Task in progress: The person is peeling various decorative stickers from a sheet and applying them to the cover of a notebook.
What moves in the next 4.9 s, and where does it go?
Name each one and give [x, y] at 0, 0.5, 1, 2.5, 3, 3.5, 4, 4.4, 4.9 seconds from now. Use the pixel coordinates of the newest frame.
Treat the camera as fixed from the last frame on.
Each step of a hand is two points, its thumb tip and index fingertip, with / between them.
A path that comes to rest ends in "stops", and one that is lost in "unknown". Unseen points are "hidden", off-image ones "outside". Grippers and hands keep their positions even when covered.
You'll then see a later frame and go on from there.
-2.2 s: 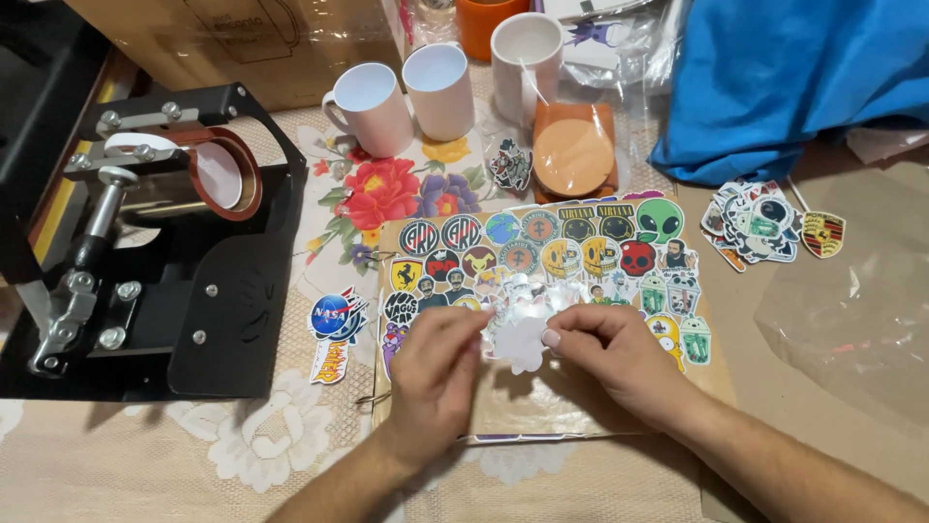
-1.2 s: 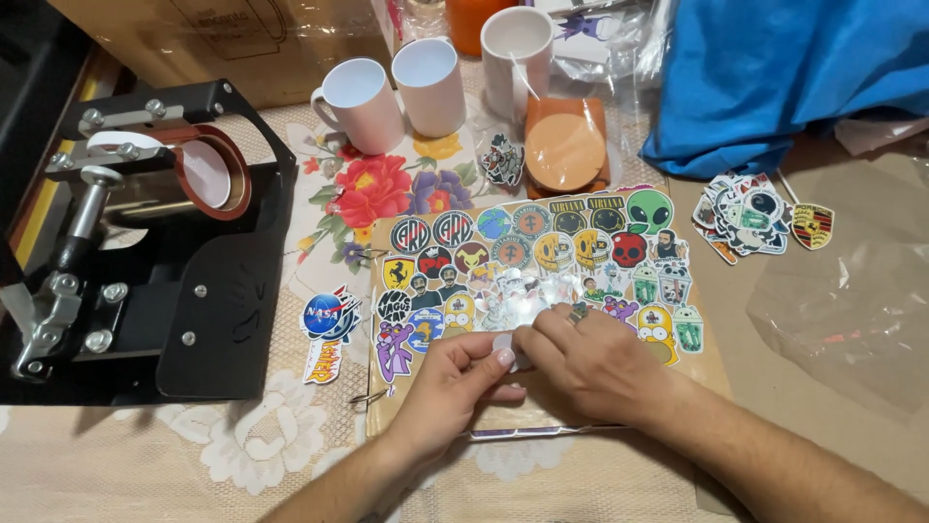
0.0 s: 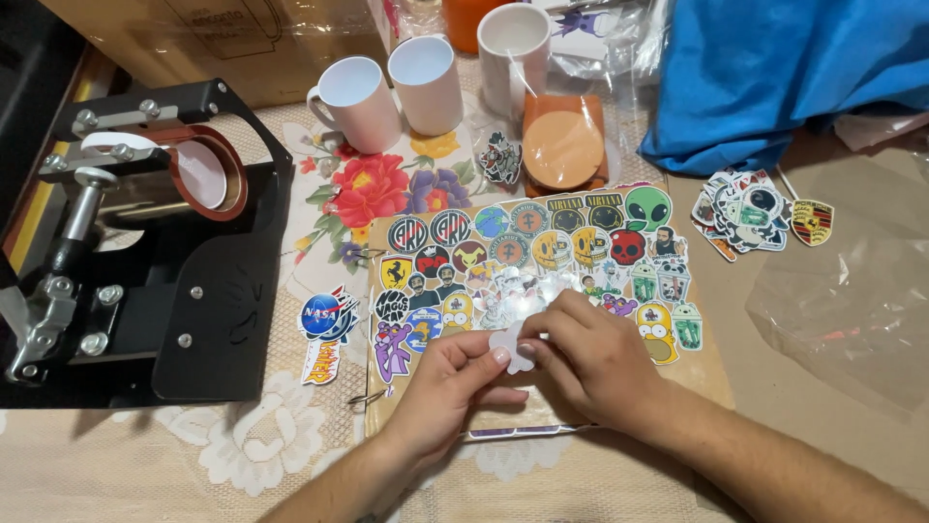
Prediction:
Minnie Mouse sticker: [509, 349] [533, 335] [521, 341] [757, 216] stops
purple character sticker: [392, 352] [392, 352] [392, 352] [392, 352] [385, 353] [384, 328] [527, 311] [571, 301] [568, 298]
left hand: [511, 353]/[531, 352] [511, 360]/[511, 353] [502, 360]/[506, 347] [371, 318]/[382, 321] [377, 333]/[384, 335] [367, 311]/[376, 305] [468, 302]/[482, 256] [557, 316]/[572, 299] [558, 313]/[577, 293]
right hand: [528, 342]/[529, 339] [549, 308]/[558, 323] [529, 348]/[547, 358] [437, 336]/[423, 319] [437, 336]/[416, 317] [439, 332]/[416, 316] [543, 293]/[541, 313] [584, 300]/[591, 273] [599, 303]/[559, 301]

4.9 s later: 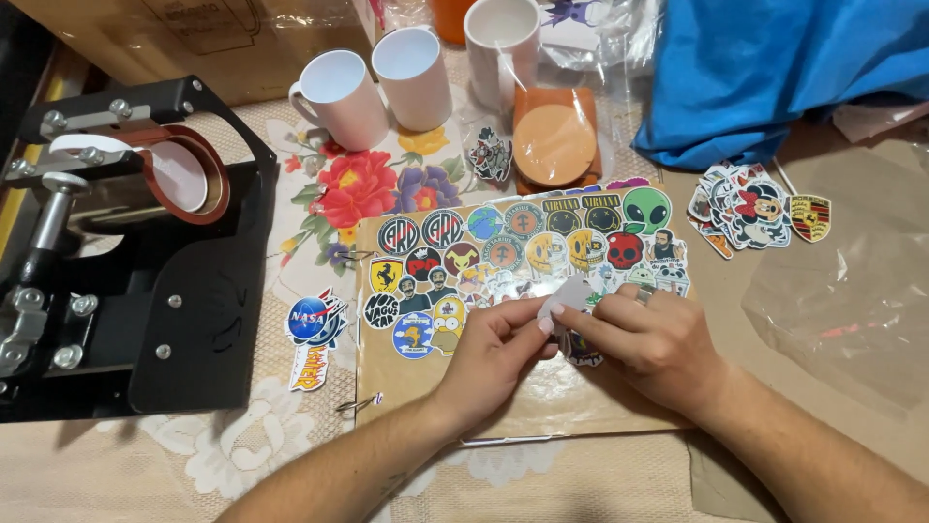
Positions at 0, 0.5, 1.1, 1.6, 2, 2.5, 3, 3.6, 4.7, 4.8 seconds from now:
purple character sticker: [565, 304] [560, 320] [569, 309] [403, 325] [299, 340] [317, 322] stops
purple character sticker: [609, 335] [609, 335] [609, 335] [609, 335] [609, 335] [609, 335] [609, 335] [609, 335] [571, 313] [566, 322]
left hand: [555, 319]/[575, 297] [554, 327]/[567, 302] [551, 329]/[566, 307] [366, 325]/[379, 318] [271, 325]/[277, 298] [302, 280]/[309, 238] [598, 401]/[582, 308] [603, 399]/[578, 297] [551, 310]/[557, 283] [527, 287]/[560, 298]
right hand: [597, 308]/[556, 308] [577, 312]/[569, 310] [647, 263]/[633, 271] [640, 258]/[641, 257] [644, 260]/[629, 253] [628, 295]/[627, 291] [618, 363]/[595, 294] [612, 317]/[613, 316] [598, 323]/[587, 315] [608, 323]/[582, 330]

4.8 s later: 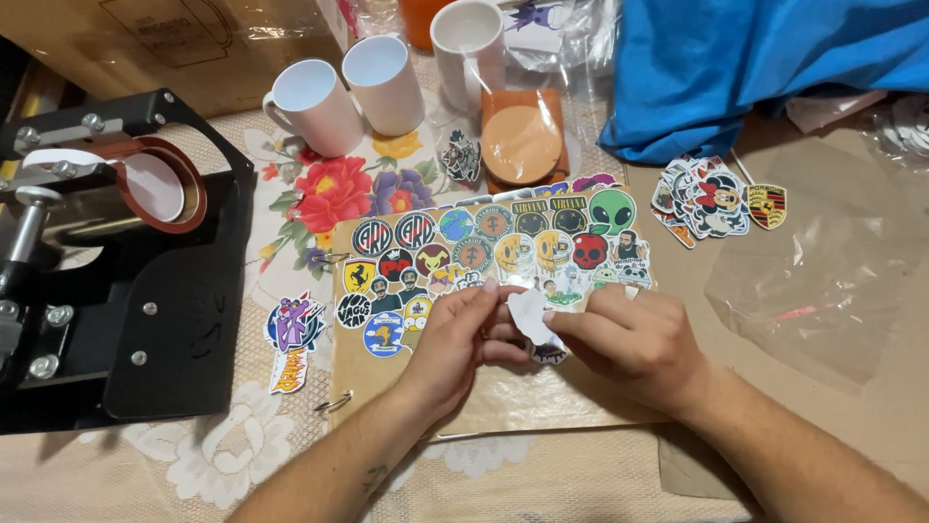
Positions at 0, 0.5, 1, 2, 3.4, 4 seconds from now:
purple character sticker: [531, 315] [518, 301] [522, 304] [523, 303] [275, 304] [294, 321]
left hand: [495, 284]/[529, 294] [512, 307]/[522, 292] [515, 311]/[528, 291] [512, 311]/[522, 293] [266, 324]/[277, 309] [302, 331]/[272, 296]
right hand: [571, 315]/[546, 323] [549, 315]/[531, 310] [545, 318]/[537, 307] [542, 313]/[535, 312] [601, 262]/[588, 271] [583, 271]/[569, 281]

